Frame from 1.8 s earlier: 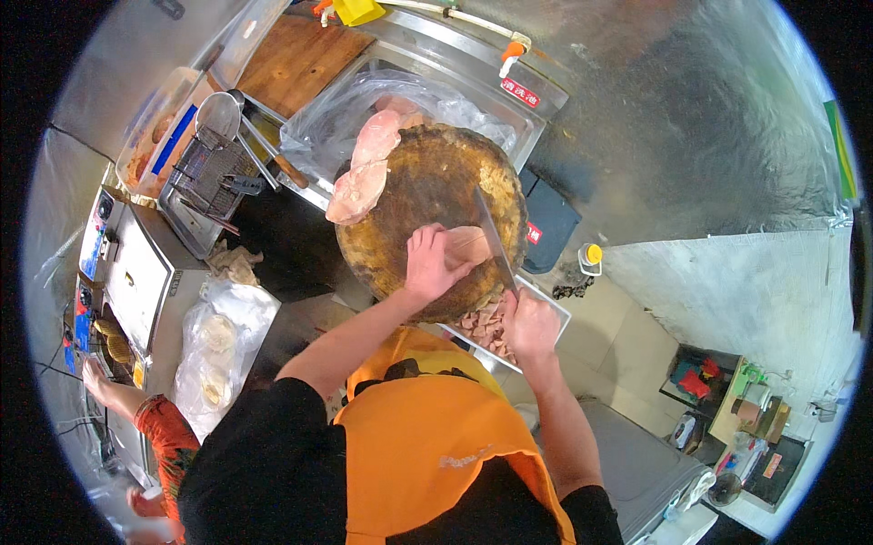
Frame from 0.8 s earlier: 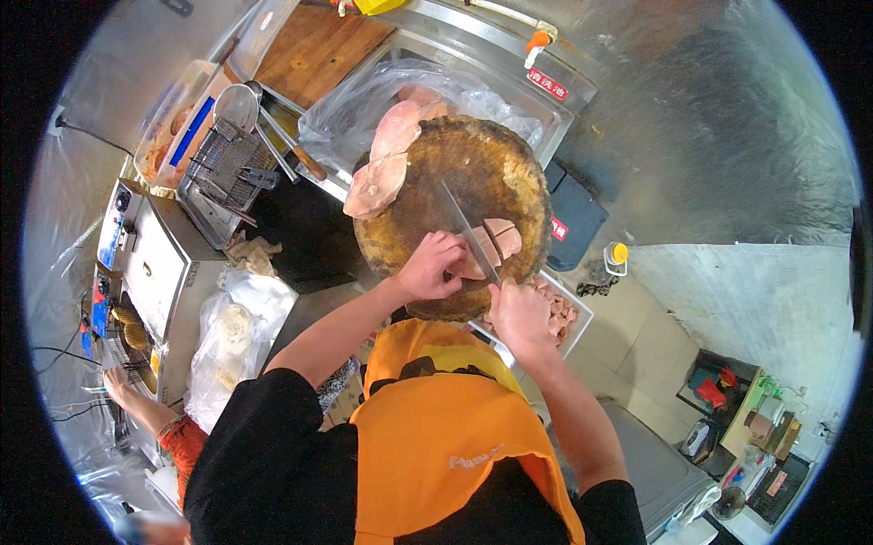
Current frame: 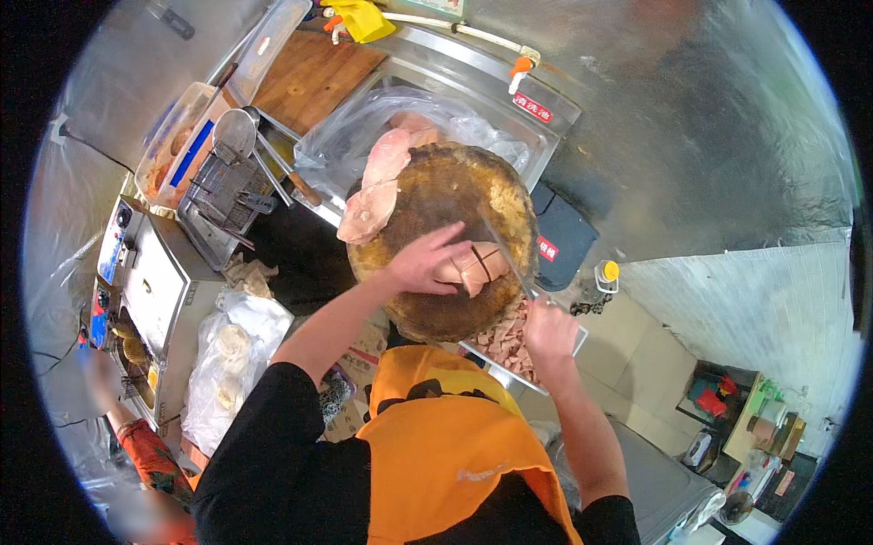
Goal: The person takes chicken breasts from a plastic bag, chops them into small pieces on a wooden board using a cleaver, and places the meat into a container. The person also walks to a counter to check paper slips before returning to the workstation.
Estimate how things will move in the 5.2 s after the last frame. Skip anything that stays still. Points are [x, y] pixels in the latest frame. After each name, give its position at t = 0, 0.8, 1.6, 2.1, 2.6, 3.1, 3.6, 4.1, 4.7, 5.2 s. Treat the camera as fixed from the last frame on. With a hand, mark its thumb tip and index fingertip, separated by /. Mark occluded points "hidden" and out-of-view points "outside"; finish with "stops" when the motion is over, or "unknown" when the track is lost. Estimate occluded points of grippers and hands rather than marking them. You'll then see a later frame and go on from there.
cleaver with wooden handle: [507, 256] [519, 256] [475, 227] [474, 237] stops
left hand: [452, 290]/[467, 244] [428, 313]/[420, 294] [333, 339]/[325, 332] [426, 491]/[422, 494] [468, 523]/[469, 520] outside [477, 540]/[480, 537] outside/[456, 544] outside outside
right hand: [532, 302]/[540, 301] [529, 319]/[535, 292] [489, 270]/[493, 257] [414, 384]/[435, 376] [399, 501]/[404, 490] [371, 493]/[366, 487] outside outside outside outside

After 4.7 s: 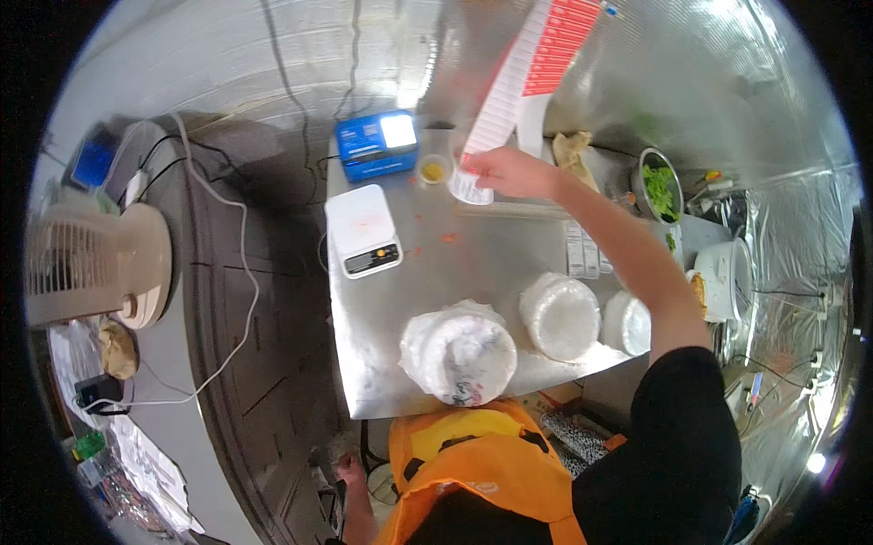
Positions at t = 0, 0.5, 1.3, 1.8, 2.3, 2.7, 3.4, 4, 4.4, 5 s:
white printed paper slip: [471, 185] [532, 244] [542, 244] [549, 240] [549, 240] [549, 240] hidden hidden hidden hidden
left hand: [347, 451]/[353, 455] [359, 435]/[356, 433] [394, 449]/[387, 446] [391, 453]/[386, 452] [389, 381]/[382, 385] [431, 371]/[424, 368] [558, 443]/[555, 435] [551, 540]/[551, 535] outside outside
right hand: [485, 183]/[468, 169] [531, 243]/[533, 228] [542, 238]/[538, 219] [608, 258]/[608, 244] [578, 404]/[582, 390] [525, 483]/[528, 476] outside/[539, 544] outside outside outside

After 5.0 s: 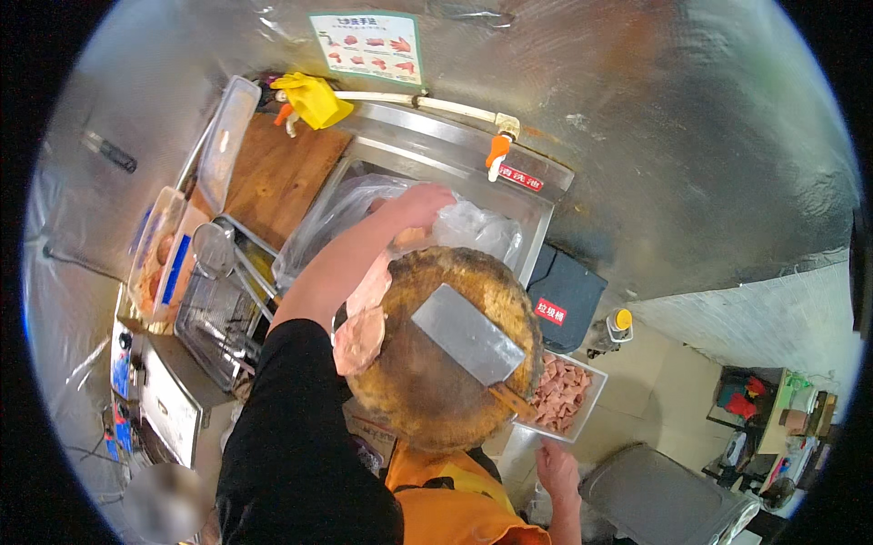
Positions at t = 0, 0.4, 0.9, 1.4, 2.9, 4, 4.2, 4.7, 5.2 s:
cleaver with wooden handle: [471, 338] [471, 338] [471, 338] [469, 334] [481, 329] [479, 320] [485, 325] [478, 331] [498, 373]
raw chicken breast: [370, 285] [370, 285] [374, 282] [384, 264] [395, 369] [403, 375] [403, 375] [410, 352] [452, 361]
left hand: [436, 217]/[452, 202] [409, 219]/[405, 192] [393, 302]/[373, 258] [415, 286]/[388, 243] [416, 386]/[398, 369] [387, 410]/[380, 400] [387, 399]/[380, 388] [426, 362]/[401, 332] [450, 375]/[447, 354]
right hand: [541, 452]/[544, 441] [543, 440]/[546, 429] [532, 400]/[536, 388] [499, 374]/[495, 359] [518, 383]/[518, 353] [522, 379]/[519, 347] [520, 386]/[520, 356] [515, 399]/[513, 366] [514, 438]/[534, 407]

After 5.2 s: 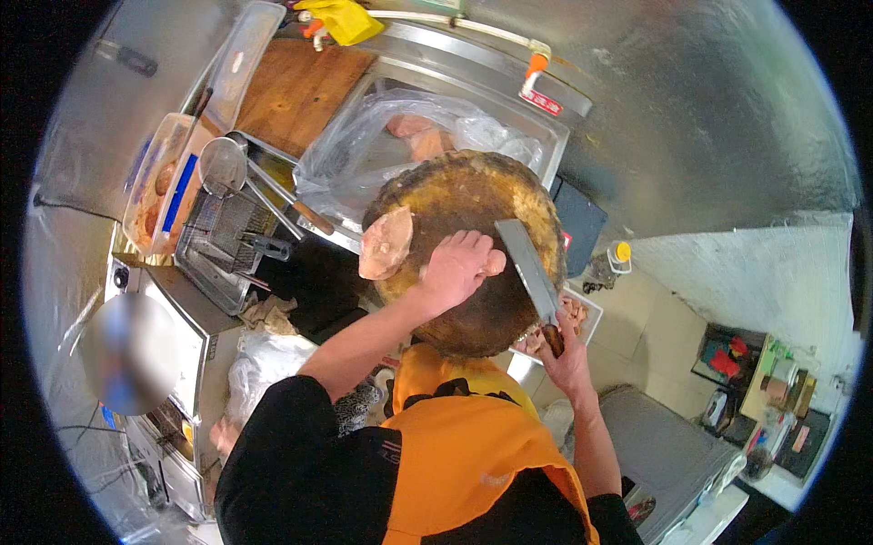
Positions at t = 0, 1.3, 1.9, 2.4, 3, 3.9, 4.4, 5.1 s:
cleaver with wooden handle: [529, 272] [541, 260] [493, 268] [474, 251] [448, 217] [523, 276] [486, 239] [483, 312]
raw chicken breast: [484, 260] [470, 261] [476, 264] [478, 265] [466, 237] [499, 268] [504, 267] [493, 270]
left hand: [479, 277]/[479, 254] [459, 294]/[474, 275] [459, 285]/[469, 269] [465, 290]/[476, 266] [445, 259]/[453, 241] [482, 284]/[494, 252] [493, 290]/[498, 270] [463, 324]/[470, 310]
right hand: [541, 343]/[559, 311] [551, 310]/[560, 314] [523, 319]/[537, 327] [502, 304]/[513, 306] [472, 278]/[475, 273] [535, 324]/[538, 327] [505, 288]/[513, 298] [512, 360]/[520, 361]

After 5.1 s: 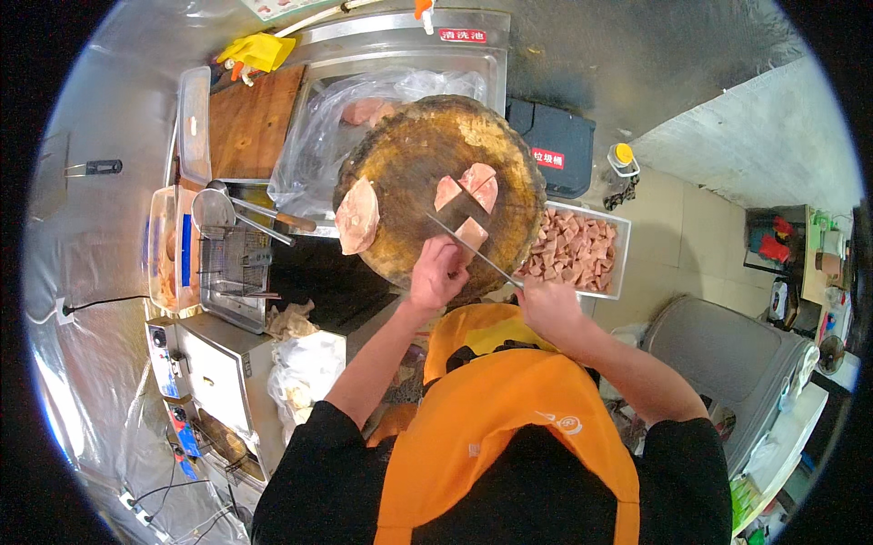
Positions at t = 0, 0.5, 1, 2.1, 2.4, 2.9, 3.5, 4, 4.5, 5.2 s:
cleaver with wooden handle: [472, 249] [454, 242] [520, 202] [529, 222] [522, 216] [514, 207] [509, 205] [508, 200] [475, 189] [440, 197]
raw chicken breast: [357, 215] [357, 215] [357, 215] [389, 198] [414, 191] [403, 182] [437, 190] [446, 201] stops
left hand: [460, 268]/[459, 251] [424, 239]/[424, 225] [480, 233]/[482, 172] [398, 219]/[376, 187] [424, 206]/[398, 191] [415, 199]/[392, 192] [433, 215]/[431, 201] [438, 209]/[458, 187] [438, 231]/[447, 212] [434, 203]/[426, 181]
right hand: [519, 289]/[529, 287] [507, 289]/[510, 284] [566, 254]/[568, 254] [559, 273]/[570, 280] [551, 265]/[564, 274] [543, 254]/[555, 266] [537, 257]/[550, 262] [537, 248]/[550, 255] [513, 235]/[528, 241] [474, 224]/[486, 225]

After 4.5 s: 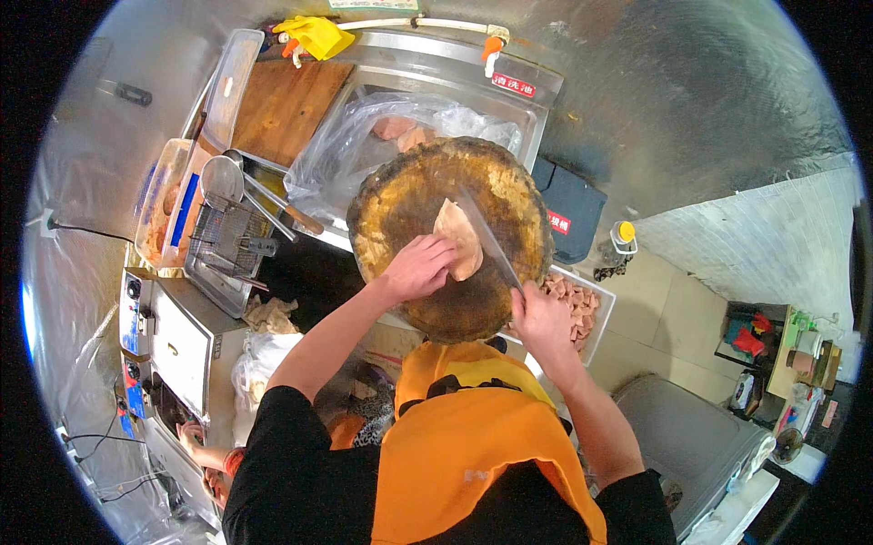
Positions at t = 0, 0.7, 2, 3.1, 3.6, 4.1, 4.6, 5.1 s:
cleaver with wooden handle: [490, 240] [454, 239] [436, 208] [428, 203] [513, 233] [471, 225] [452, 216] [545, 288]
raw chicken breast: [458, 240] [461, 240] [439, 218] [450, 229] [484, 239] [474, 238] [466, 229] [509, 260]
left hand: [442, 270]/[456, 255] [448, 243]/[447, 221] [427, 251]/[434, 236] [439, 268]/[449, 246] [487, 263]/[472, 217] [464, 258]/[462, 238] [435, 229]/[428, 209] [501, 288]/[516, 246]
right hand: [514, 292]/[527, 300] [480, 272]/[491, 276] [474, 254]/[487, 262] [461, 245]/[477, 251] [526, 284]/[536, 296] [497, 275]/[511, 284] [478, 266]/[489, 273] [560, 322]/[565, 326]

